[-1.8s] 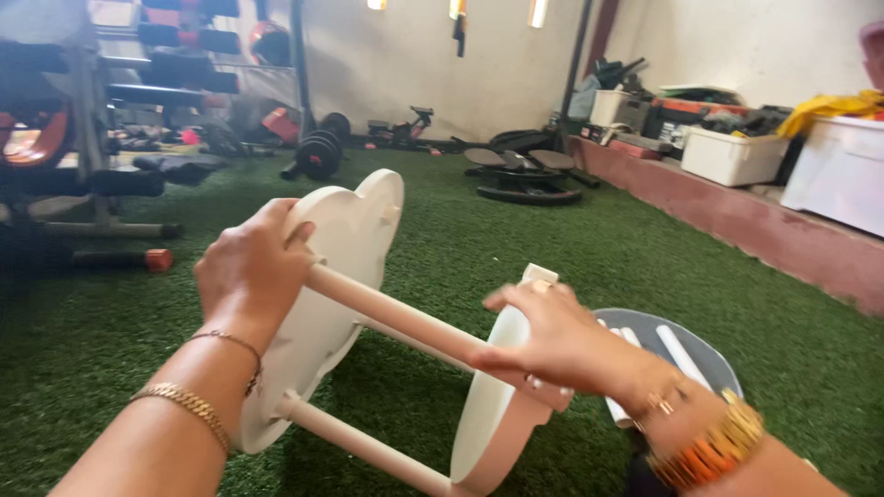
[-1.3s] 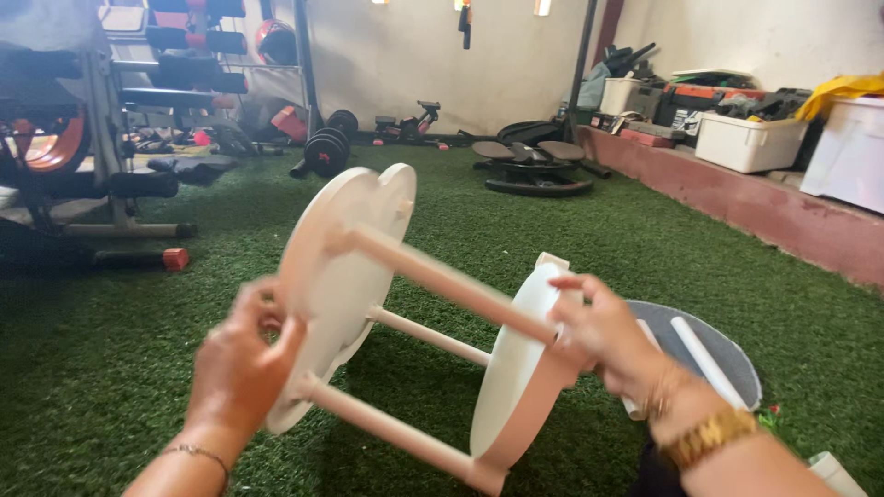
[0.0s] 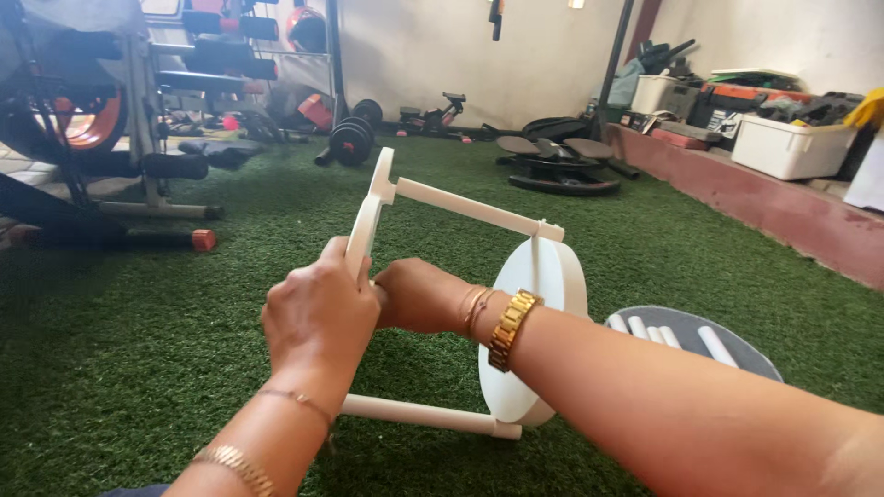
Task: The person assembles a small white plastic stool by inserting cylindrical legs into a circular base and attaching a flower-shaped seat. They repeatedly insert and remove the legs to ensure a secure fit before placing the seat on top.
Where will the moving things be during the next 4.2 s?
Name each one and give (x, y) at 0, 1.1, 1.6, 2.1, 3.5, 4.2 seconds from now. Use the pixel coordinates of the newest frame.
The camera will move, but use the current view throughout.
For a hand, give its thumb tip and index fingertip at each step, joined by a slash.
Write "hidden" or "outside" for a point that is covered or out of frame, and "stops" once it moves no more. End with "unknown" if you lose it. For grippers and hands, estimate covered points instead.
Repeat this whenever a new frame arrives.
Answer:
white flower-shaped seat: (359, 269) (375, 260) (365, 290) (366, 289) (393, 275) (393, 275)
white cylindrical leg: (463, 309) (505, 309) (484, 304) (499, 308) (484, 307) (508, 346)
white cylindrical leg: (417, 413) (422, 413) (426, 412) (425, 407) (459, 409) (459, 409)
white cylindrical leg: (470, 208) (488, 206) (485, 208) (481, 211) (495, 211) (495, 211)
left hand: (365, 266)/(352, 258) (402, 269)/(369, 239) (389, 269)/(374, 247) (386, 248)/(363, 229) (572, 355)/(560, 330) (566, 322)/(565, 353)
right hand: (363, 316)/(390, 314) (396, 286)/(424, 284) (396, 293)/(427, 318) (409, 308)/(428, 292) (598, 303)/(577, 331) (608, 308)/(587, 332)

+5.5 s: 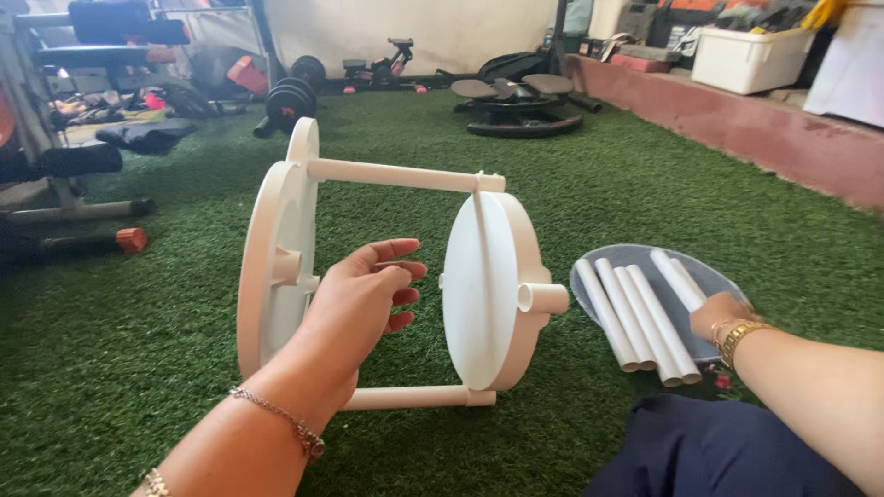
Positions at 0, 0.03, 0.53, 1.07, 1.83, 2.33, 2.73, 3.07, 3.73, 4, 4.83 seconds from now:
white flower-shaped seat: (280, 262) (280, 262) (280, 262) (226, 290) (246, 292) (230, 304) (116, 262) (111, 365) (75, 420) stops
white round base: (495, 290) (495, 290) (495, 290) (468, 262) (482, 296) (513, 268) (524, 266) (486, 329) (402, 358) (410, 367) (394, 366)
white cylindrical leg: (687, 293) (683, 296) (652, 329) stops
white cylindrical leg: (398, 398) (398, 398) (398, 398) (368, 375) (386, 284) (404, 302) (445, 299) (470, 268) (439, 279) (448, 308) (454, 296)
white cylindrical leg: (395, 175) (395, 175) (395, 175) (349, 180) (392, 197) (419, 207) (401, 217) (394, 194) (366, 258) (394, 253) (394, 255)
left hand: (409, 271)/(420, 248) (409, 272)/(420, 248) (202, 176)/(137, 128) (232, 268)/(241, 241) (275, 251)/(266, 259) (242, 221)/(218, 222) (160, 251)/(175, 229) (147, 418)/(180, 385) (392, 337)/(410, 357) (399, 368)/(404, 374) (430, 371)/(440, 383)
right hand: (697, 317)/(711, 314) (696, 319)/(710, 314) (538, 392)/(528, 359) (490, 244)/(490, 248) (337, 299)/(365, 271) (339, 288)/(369, 306) (381, 287)/(405, 296) (400, 213)/(414, 226) (414, 164)/(442, 189) (430, 210)/(443, 228) (426, 283)/(453, 290)

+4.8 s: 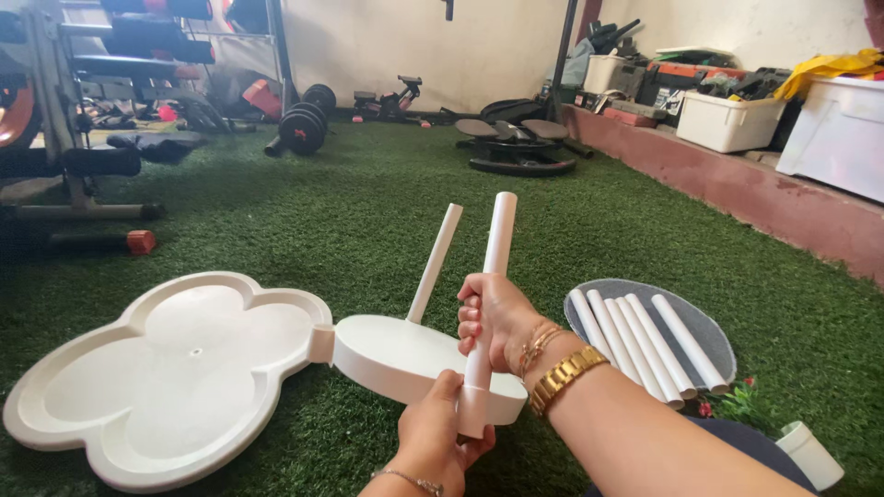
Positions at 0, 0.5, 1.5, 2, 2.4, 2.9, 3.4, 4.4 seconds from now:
white round base: (425, 366) (397, 368) (403, 366) (400, 361) (442, 362) (438, 378) (442, 363) (469, 368)
white cylindrical leg: (489, 304) (489, 316) (463, 279) (484, 265) (479, 264) (485, 289) (456, 260) (463, 258)
white cylindrical leg: (435, 264) (391, 256) (410, 272) (430, 275) (459, 247) (456, 265) (439, 261) (481, 271)
left hand: (454, 375)/(460, 389) (447, 394)/(450, 405) (419, 356)/(435, 385) (431, 348)/(444, 381) (436, 339)/(447, 369) (439, 367)/(456, 392) (424, 340)/(444, 359) (427, 346)/(454, 357)
right hand: (459, 292)/(485, 299) (456, 309)/(483, 327) (432, 266)/(461, 283) (452, 261)/(458, 286) (448, 260)/(464, 278) (460, 277)/(480, 303) (425, 289)/(426, 293) (432, 319)/(454, 313)

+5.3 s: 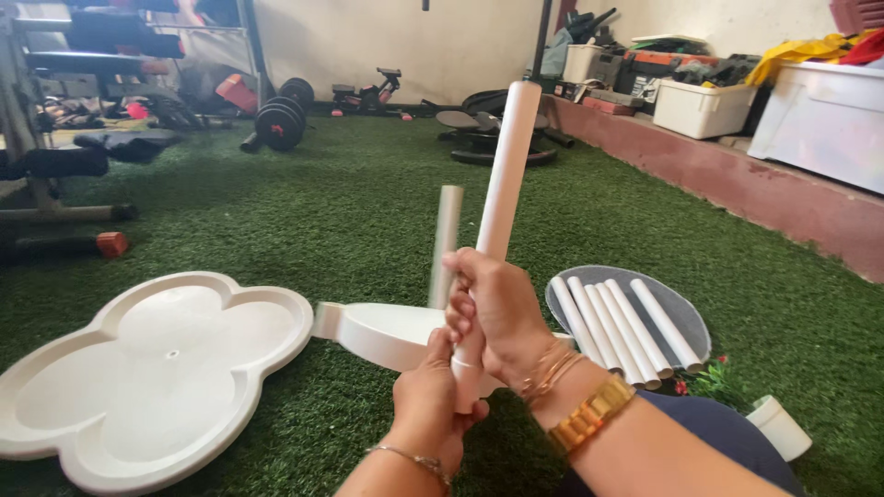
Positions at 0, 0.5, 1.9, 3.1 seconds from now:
white round base: (435, 345) (458, 349) (418, 311) (392, 337)
white cylindrical leg: (495, 235) (549, 207) (639, 302) (647, 323)
white cylindrical leg: (445, 248) (477, 241) (429, 209) (397, 220)
left hand: (442, 329)/(463, 350) (412, 347)/(431, 370) (409, 338)/(377, 375) (327, 392)/(346, 420)
right hand: (445, 261)/(468, 285) (540, 229)/(536, 238) (642, 319)/(652, 307) (430, 415)/(435, 436)

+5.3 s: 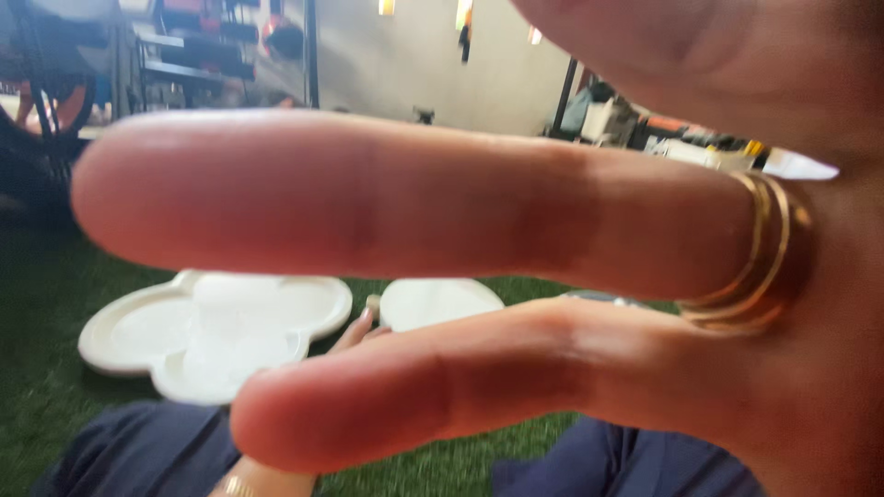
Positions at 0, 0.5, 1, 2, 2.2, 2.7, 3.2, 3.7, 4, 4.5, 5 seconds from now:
white round base: (442, 304) (442, 304) (442, 304) (469, 301) (470, 302) (452, 336) (424, 336) (421, 315) (422, 308) (435, 285) (450, 258)
white cylindrical leg: (451, 227) (451, 227) (451, 227) (472, 222) (472, 222) (457, 244) (435, 245) (453, 255) (456, 255) (468, 250) (479, 227)
white cylindrical leg: (581, 335) (581, 335) (581, 335) (563, 307) (547, 267) (553, 268) (539, 320) (506, 287) (505, 279) (505, 254) (514, 260)
left hand: (361, 315)/(390, 332) (335, 320)/(362, 334) (340, 334)/(351, 350) (440, 351)/(418, 364) (436, 359)/(414, 373) (392, 420)/(381, 429) (413, 371)/(413, 381) (413, 322)/(409, 316) (415, 314)/(411, 308) (421, 293)/(422, 288) (423, 289)/(424, 285)
right hand: outside (602, 125)/(463, 170) (565, 348)/(560, 358) (565, 350)/(574, 356) (549, 320)/(544, 321) (549, 287)/(520, 286) (477, 362)/(473, 349) (460, 316)/(455, 315) (460, 306)/(454, 307) (462, 280)/(453, 283) (466, 280)/(457, 282)

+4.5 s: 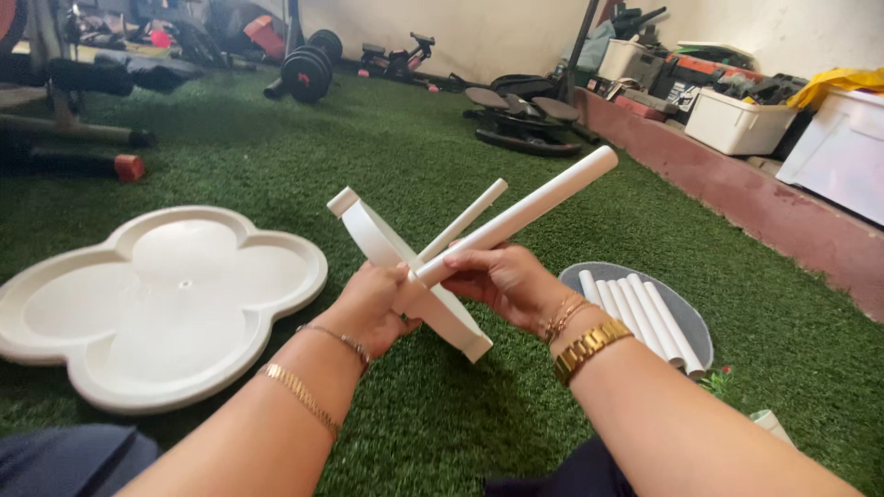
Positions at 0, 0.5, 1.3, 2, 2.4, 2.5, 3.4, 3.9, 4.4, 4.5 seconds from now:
white round base: (410, 276) (432, 240) (441, 248) (446, 254) (455, 263) (457, 269) (458, 278) (454, 280) stops
white cylindrical leg: (461, 221) (479, 189) (494, 188) (490, 207) (488, 217) (492, 221) hidden hidden (487, 234) (486, 236)
white cylindrical leg: (511, 218) (524, 221) (500, 205) (488, 165) (485, 175) (490, 187) (478, 219) (491, 212) (476, 207) (472, 210)
left hand: (402, 265)/(405, 257) (404, 262)/(406, 255) (399, 250)/(408, 261) (399, 224)/(389, 253) (403, 233)/(384, 260) (405, 238)/(384, 269) (402, 265)/(382, 300) (400, 259)/(378, 289) (392, 264)/(374, 296) (385, 265)/(371, 296)
right hand: (453, 254)/(443, 256) (459, 255)/(448, 255) (437, 245)/(433, 257) (509, 82)/(523, 105) (516, 90)/(534, 117) (517, 99)/(532, 118) (529, 113)/(536, 123) (523, 101)/(537, 146) (496, 114)/(511, 145) (488, 124)/(480, 134)

